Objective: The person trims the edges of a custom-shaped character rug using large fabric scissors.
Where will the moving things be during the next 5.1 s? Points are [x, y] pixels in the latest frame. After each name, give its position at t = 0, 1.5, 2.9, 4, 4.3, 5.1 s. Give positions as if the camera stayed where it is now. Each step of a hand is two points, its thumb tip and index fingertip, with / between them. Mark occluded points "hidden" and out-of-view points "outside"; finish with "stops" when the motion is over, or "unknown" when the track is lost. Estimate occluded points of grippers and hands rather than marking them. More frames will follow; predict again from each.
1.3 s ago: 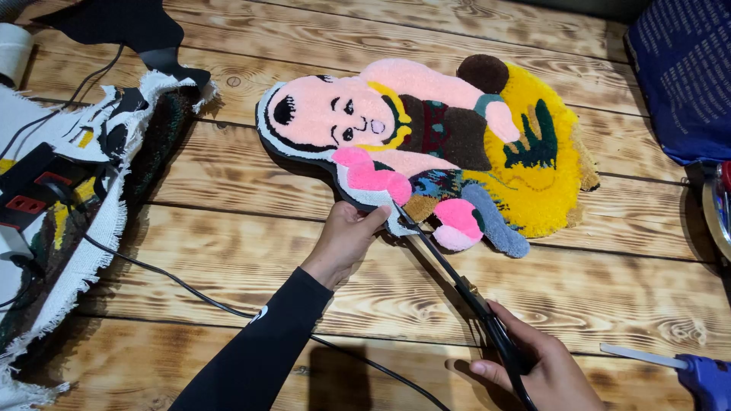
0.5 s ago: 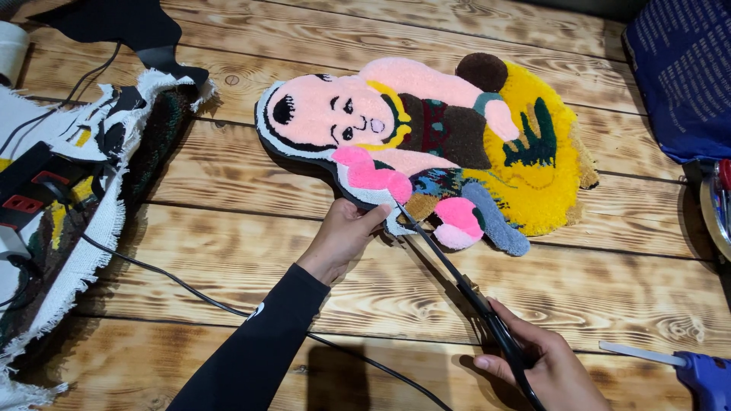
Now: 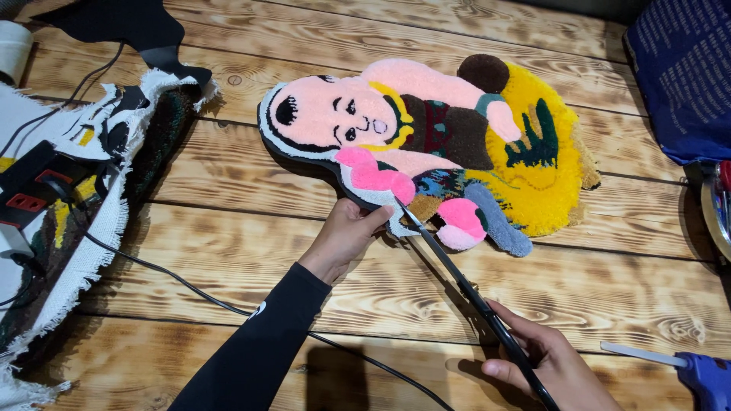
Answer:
tufted character rug: [434, 148] [440, 153] [428, 151] [414, 161] stops
large black fabric scissors: [465, 285] [470, 301] [522, 294] [508, 224] [509, 214] [507, 192]
left hand: [391, 207]/[398, 206] [406, 217]/[412, 212] [378, 207]/[380, 203] [361, 210]/[363, 207] stops
right hand: [482, 364]/[485, 304] [478, 373]/[477, 317] [562, 364]/[534, 297] [556, 267]/[509, 228] [566, 241]/[512, 209] [564, 205]/[514, 190]

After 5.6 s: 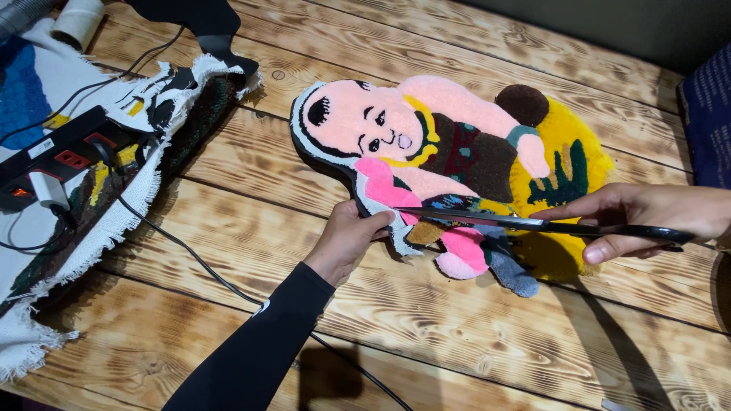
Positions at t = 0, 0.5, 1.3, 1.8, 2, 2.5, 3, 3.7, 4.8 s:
large black fabric scissors: [535, 225] [503, 228] [507, 224] [499, 228] [500, 229] [492, 237] stops
left hand: [392, 213]/[393, 208] [383, 209]/[387, 204] [384, 210]/[389, 207] [381, 210]/[386, 204] [383, 207]/[390, 201] [376, 198]/[380, 198] [376, 196]/[382, 194] stops
right hand: [585, 262]/[542, 223] [544, 279]/[515, 224] [540, 278]/[513, 219] [540, 283]/[513, 227] [540, 287]/[512, 225] [529, 295]/[505, 234] [527, 301]/[500, 246] [513, 302]/[497, 237] [518, 303]/[500, 239]

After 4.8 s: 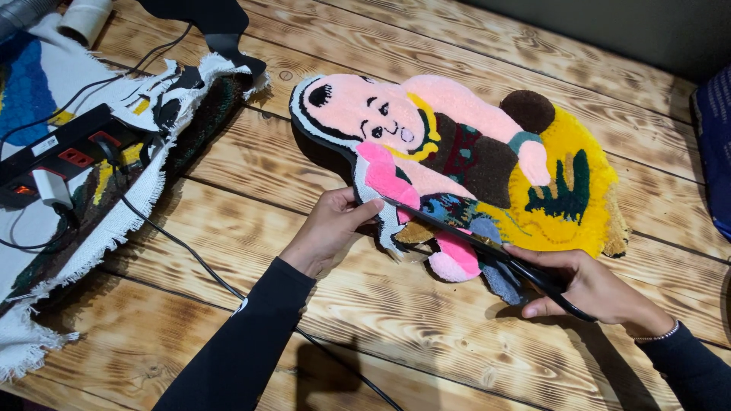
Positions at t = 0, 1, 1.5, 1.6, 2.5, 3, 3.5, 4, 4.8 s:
large black fabric scissors: [491, 249] [489, 249] [489, 250] [487, 250] [481, 246] [477, 243] [477, 241] [478, 240] [490, 244]
left hand: [381, 203]/[389, 199] [382, 205]/[390, 199] [381, 200]/[389, 193] [376, 194]/[383, 194] [374, 197]/[384, 191] [373, 198]/[384, 191] [369, 199]/[382, 188] [368, 199]/[381, 188] [362, 198]/[372, 194]
right hand: [521, 314]/[504, 248] [523, 311]/[504, 250] [527, 312]/[504, 255] [526, 315]/[499, 253] [512, 302]/[491, 251] [516, 304]/[487, 248] [521, 301]/[489, 245] [524, 296]/[489, 244] [531, 313]/[499, 253]

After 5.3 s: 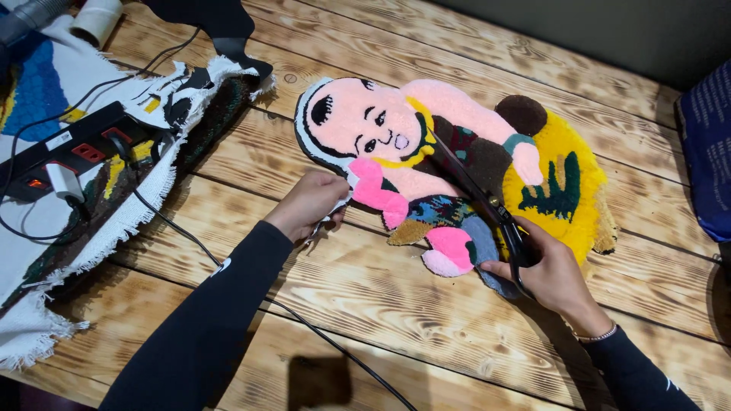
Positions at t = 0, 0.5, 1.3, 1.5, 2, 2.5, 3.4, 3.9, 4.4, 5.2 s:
tufted character rug: [455, 171] [472, 176] [564, 183] [567, 183] stops
large black fabric scissors: [497, 208] [553, 195] [626, 408] [625, 399] [629, 400] [627, 396] [640, 389] [647, 388] [640, 387] [637, 384]
left hand: [347, 189]/[345, 200] [406, 209]/[408, 214] [563, 260]/[559, 251] [574, 262]/[567, 252] [568, 265]/[563, 263] [571, 267]/[569, 270] [567, 267]/[565, 271] [566, 267]/[564, 272] [568, 265]/[564, 269] [570, 269]/[566, 266]
right hand: [485, 266]/[514, 221] [540, 258]/[563, 214] outside outside outside outside outside outside outside outside

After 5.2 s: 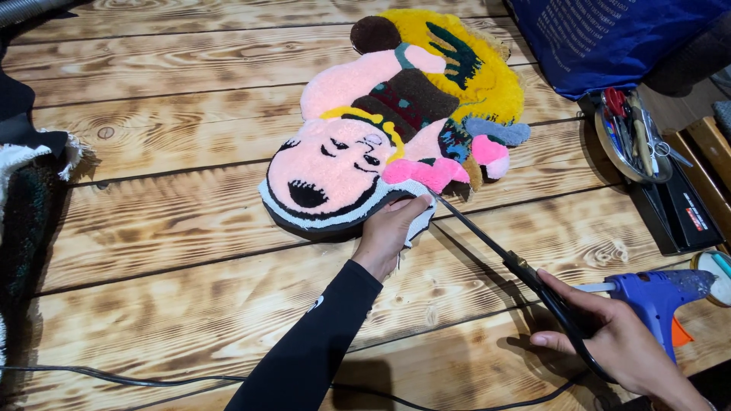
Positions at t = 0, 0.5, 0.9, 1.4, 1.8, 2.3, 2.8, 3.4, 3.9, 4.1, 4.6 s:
large black fabric scissors: [517, 265] [514, 267] [517, 268] [516, 263] [519, 257] [524, 254] stops
left hand: [427, 199]/[428, 196] [426, 200]/[425, 198] [426, 202]/[425, 199] [426, 200]/[425, 197] [427, 202]/[426, 200] [427, 204]/[427, 204] [427, 204]/[430, 205] [427, 204]/[427, 205] [427, 207]/[430, 208] stops
right hand: [535, 337]/[541, 277] [536, 333]/[538, 279] [544, 348]/[541, 281] [546, 343]/[542, 277] [544, 330]/[541, 266] [549, 332]/[547, 260] [559, 328]/[556, 258] [552, 324]/[548, 253] [554, 317]/[548, 252] [556, 312]/[549, 249] [557, 323]/[550, 255]

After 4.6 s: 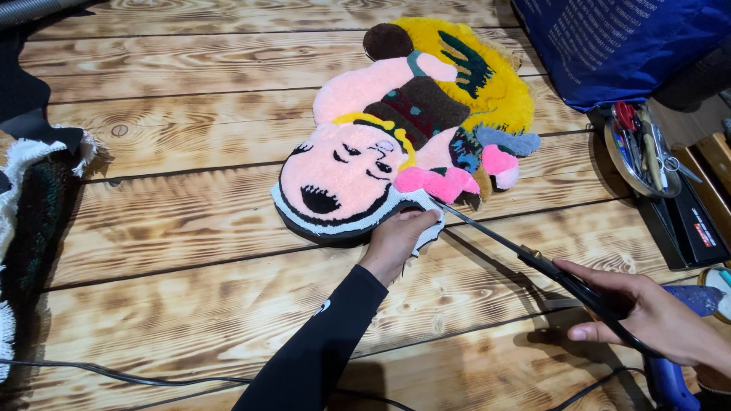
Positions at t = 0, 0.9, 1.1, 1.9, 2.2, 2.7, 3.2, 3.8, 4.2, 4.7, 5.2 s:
tufted character rug: [408, 127] [409, 126] [408, 126] [410, 126] [409, 126] [411, 125] [410, 125] [412, 125] [410, 125] [412, 124] [394, 117]
large black fabric scissors: [533, 259] [527, 262] [525, 262] [523, 263] [518, 267] [511, 272] [513, 271] [514, 270] [512, 270] [531, 281] [522, 200]
left hand: [436, 213]/[438, 217] [438, 213]/[440, 217] [437, 214]/[439, 218] [439, 213]/[443, 218] [438, 213]/[441, 217] [439, 213]/[443, 217] [439, 213]/[441, 217] [440, 213]/[443, 218] [439, 212]/[443, 217] [423, 194]/[426, 216] [324, 168]/[340, 168]
right hand: [563, 333]/[557, 265] [558, 328]/[544, 265] [558, 329]/[545, 267] [550, 326]/[539, 268] [545, 333]/[533, 278] [528, 332]/[523, 281] [544, 338]/[532, 284] [533, 329]/[527, 280] [529, 327]/[523, 276] [569, 351]/[553, 290] [527, 253]/[533, 224]

